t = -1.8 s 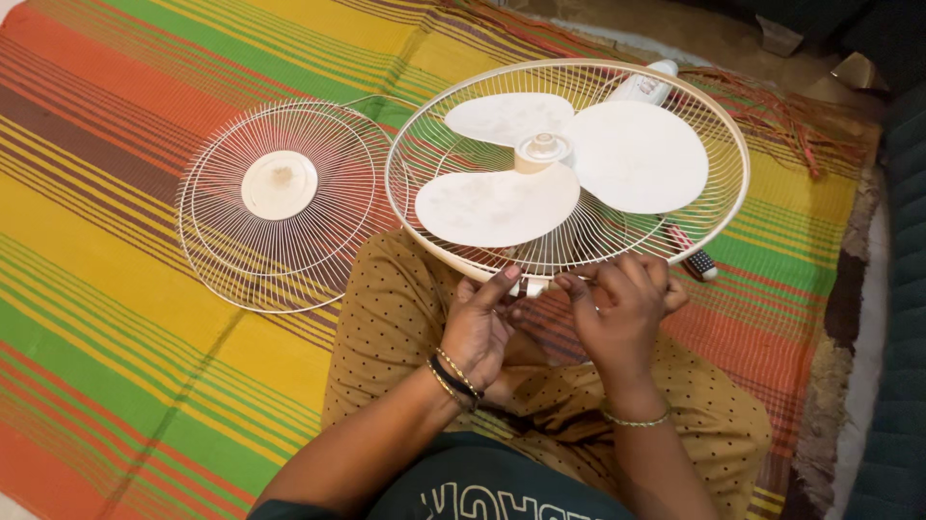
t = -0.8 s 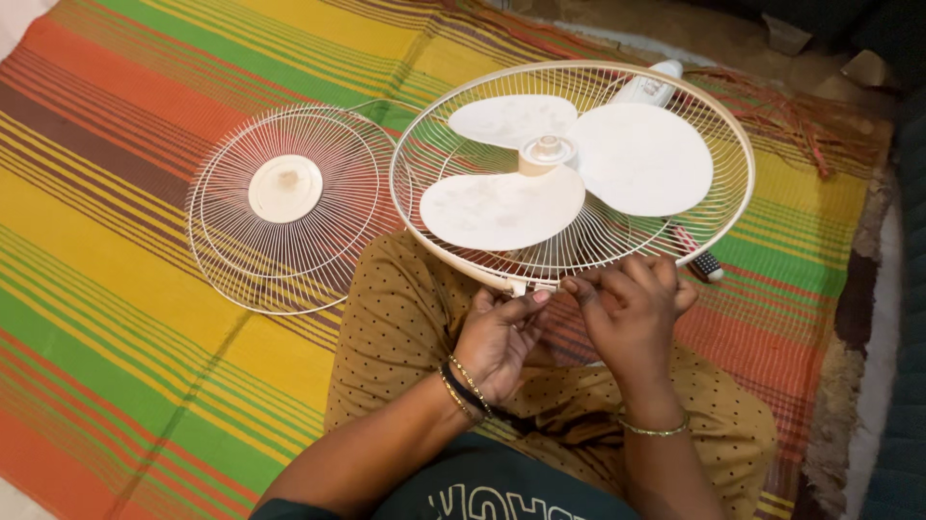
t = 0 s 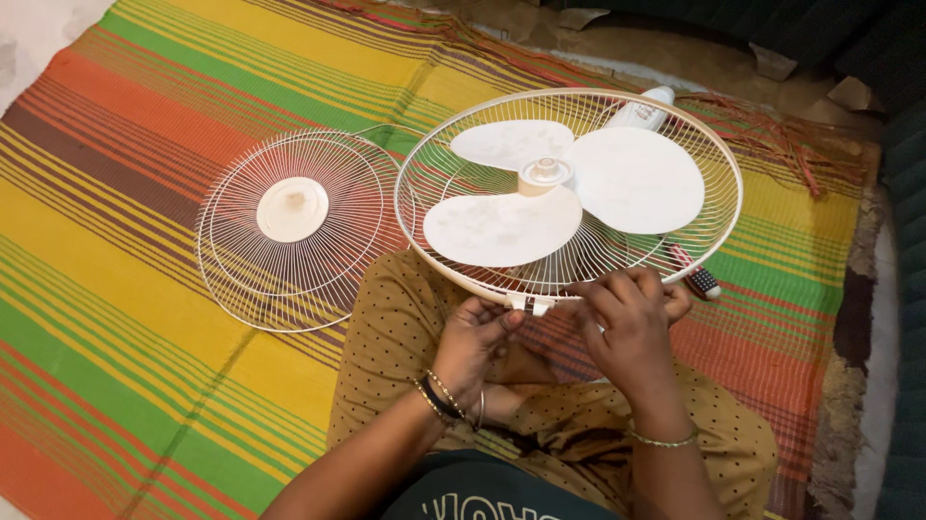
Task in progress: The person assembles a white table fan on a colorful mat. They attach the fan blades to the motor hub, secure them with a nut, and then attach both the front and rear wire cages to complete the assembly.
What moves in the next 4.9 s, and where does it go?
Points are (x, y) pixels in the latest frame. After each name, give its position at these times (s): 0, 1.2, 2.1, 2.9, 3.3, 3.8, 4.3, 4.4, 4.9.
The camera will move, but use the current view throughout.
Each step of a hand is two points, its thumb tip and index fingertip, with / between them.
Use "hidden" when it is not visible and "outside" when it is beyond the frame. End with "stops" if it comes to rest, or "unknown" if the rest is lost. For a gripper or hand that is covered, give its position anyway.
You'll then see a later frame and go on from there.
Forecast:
white table fan with blades and rear cage: (556, 185) (558, 202) (565, 209) (563, 209) (555, 223) (560, 203) (560, 204) (561, 204) (536, 189)
left hand: (515, 313)/(509, 309) (545, 363)/(546, 349) (550, 387)/(546, 366) (510, 377)/(511, 355) (492, 392)/(499, 366) (507, 365)/(498, 342) (532, 365)/(555, 351) (529, 368)/(556, 357) (494, 326)/(512, 308)
right hand: (566, 308)/(575, 289) (715, 257)/(725, 256) (687, 288)/(670, 289) (708, 277)/(698, 274) (713, 237)/(718, 238) (696, 277)/(716, 277) (686, 315)/(692, 306) (686, 316)/(693, 305) (682, 286)/(685, 287)

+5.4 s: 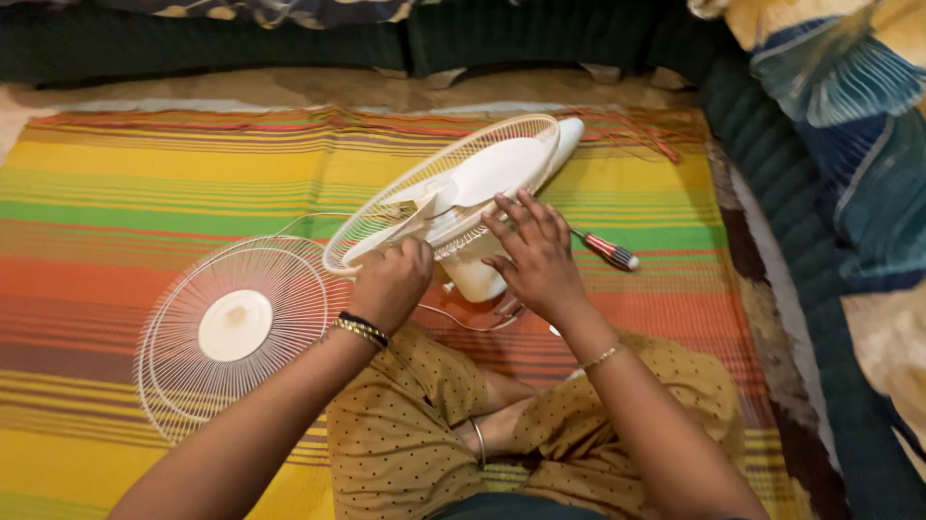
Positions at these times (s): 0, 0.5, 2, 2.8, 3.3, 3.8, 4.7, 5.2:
white table fan with blades and rear cage: (456, 207) (432, 186) (419, 186) (432, 188) (453, 194) (505, 223) (514, 242) (499, 239)
left hand: (411, 259)/(409, 255) (381, 235)/(374, 225) (366, 250)/(359, 241) (361, 269)/(360, 257) (452, 330)/(463, 308) (523, 366)/(533, 353) (560, 393)/(567, 383) (542, 388)/(550, 372)
right hand: (485, 259)/(487, 214) (413, 219)/(413, 194) (386, 231)/(416, 213) (369, 253)/(396, 247) (511, 239)/(527, 234) (648, 268)/(640, 274) (636, 272)/(662, 273) (628, 315)/(648, 315)

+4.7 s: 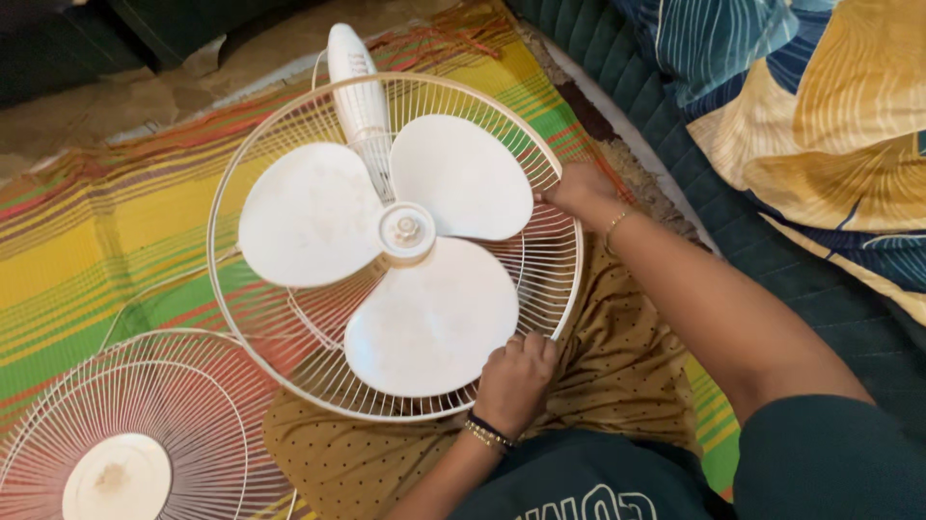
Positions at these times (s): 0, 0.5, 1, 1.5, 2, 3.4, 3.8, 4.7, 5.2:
white table fan with blades and rear cage: (405, 234) (389, 245) (404, 236) (394, 235) (414, 215) (406, 262) (406, 254) (416, 242) (405, 235)
left hand: (539, 371)/(541, 358) (527, 387)/(527, 366) (411, 431)/(414, 398) (413, 405)/(401, 400) (276, 365)/(250, 372) (257, 320)/(250, 318) (239, 321)/(253, 305) (290, 316)/(305, 262) (277, 325)/(299, 258)
right hand: (538, 200)/(559, 187) (554, 250)/(569, 237) (564, 251)/(566, 239) (559, 248)/(561, 247) (564, 240)/(566, 223) (278, 284)/(259, 286) (251, 294)/(243, 291) (410, 389)/(413, 377) (406, 407)/(400, 387)

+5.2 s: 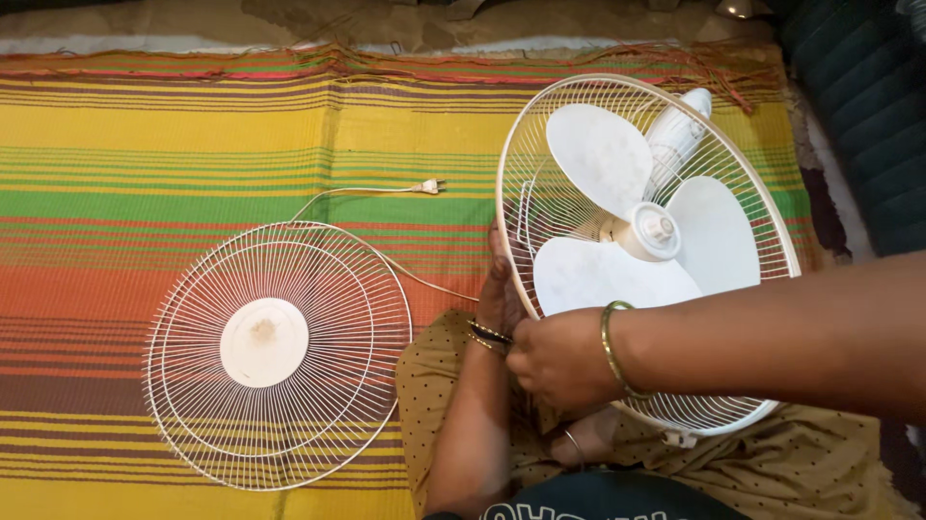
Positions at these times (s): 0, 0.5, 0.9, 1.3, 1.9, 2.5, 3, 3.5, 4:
white table fan with blades and rear cage: (647, 237) (644, 235) (645, 235) (643, 234) (631, 233) (569, 220) (566, 207) (585, 199) (569, 189)
left hand: (498, 265)/(509, 214) (516, 281)/(509, 216) (523, 291)/(505, 213) (519, 291)/(501, 216) (502, 280)/(477, 229) (441, 278)/(430, 273) (422, 229)/(410, 224) (509, 320)/(491, 359) (407, 335)/(404, 338)
right hand: (570, 393)/(564, 371) (586, 364)/(571, 364) (578, 393)/(564, 378) (577, 397)/(566, 379) (776, 231)/(811, 211) (751, 241)/(744, 247) (746, 262)/(762, 279) (747, 258)/(763, 276) (743, 242)/(751, 254)

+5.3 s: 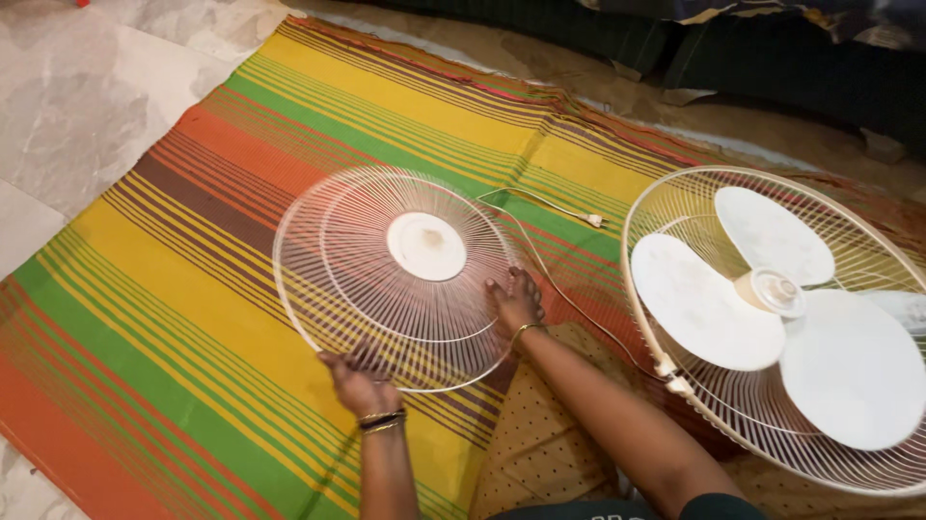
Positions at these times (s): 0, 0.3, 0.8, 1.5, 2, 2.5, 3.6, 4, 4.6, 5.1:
white table fan with blades and rear cage: (771, 298) (771, 298) (771, 298) (771, 298) (792, 320) (791, 314) (733, 316) (747, 313) (762, 327) (792, 327)
white front wire cage with center cap: (420, 253) (388, 201) (824, 316) (908, 285) (878, 274) (874, 272) (842, 280) (805, 265) (821, 280) (843, 291)
left hand: (317, 360)/(347, 351) (231, 388)/(268, 385) (444, 320)/(486, 340) (668, 266)/(651, 255) (637, 274)/(634, 261) (651, 276)/(624, 244) (696, 235)/(638, 209) (699, 225)/(641, 188) (683, 224)/(643, 197) (664, 221)/(624, 212)
right hand: (488, 284)/(514, 267) (518, 270)/(540, 239) outside outside outside outside outside outside outside outside

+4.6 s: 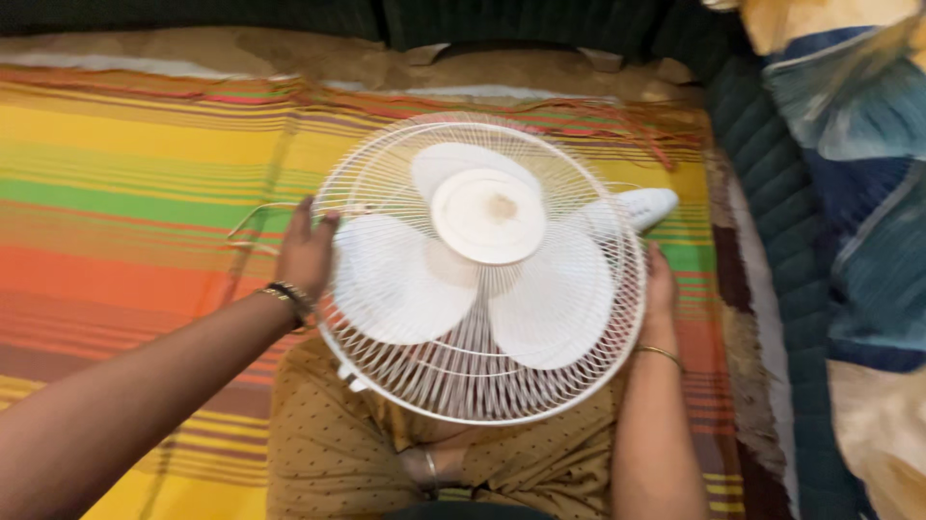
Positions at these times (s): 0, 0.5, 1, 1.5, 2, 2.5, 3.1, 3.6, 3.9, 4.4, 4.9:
white table fan with blades and rear cage: (482, 272) (510, 262) (538, 249) (484, 263) (489, 253) (476, 263) (487, 282) (486, 292) (492, 288) (518, 289) (517, 296)
white front wire cage with center cap: (489, 221) (514, 224) (546, 207) (487, 221) (489, 211) (480, 224) (507, 260) (497, 270) (501, 265) (537, 255) (535, 267)
left hand: (332, 216)/(309, 197) (317, 217)/(300, 216) (398, 269)/(407, 229) (401, 398)/(482, 319) (425, 392)/(492, 308) (473, 386)/(492, 317) (330, 268)/(364, 248) (345, 276)/(393, 253) (338, 285)/(401, 261) (374, 308)/(435, 296) (355, 323)/(418, 301)
right hand: (652, 245)/(619, 242) (666, 250)/(646, 248) (669, 242)/(645, 231) (669, 272)/(654, 253) (445, 325)/(483, 262) (476, 333)/(498, 281) (469, 314)/(511, 294) (299, 277)/(327, 217) (293, 285)/(337, 221) (339, 168)/(366, 172) (341, 189)/(384, 177)

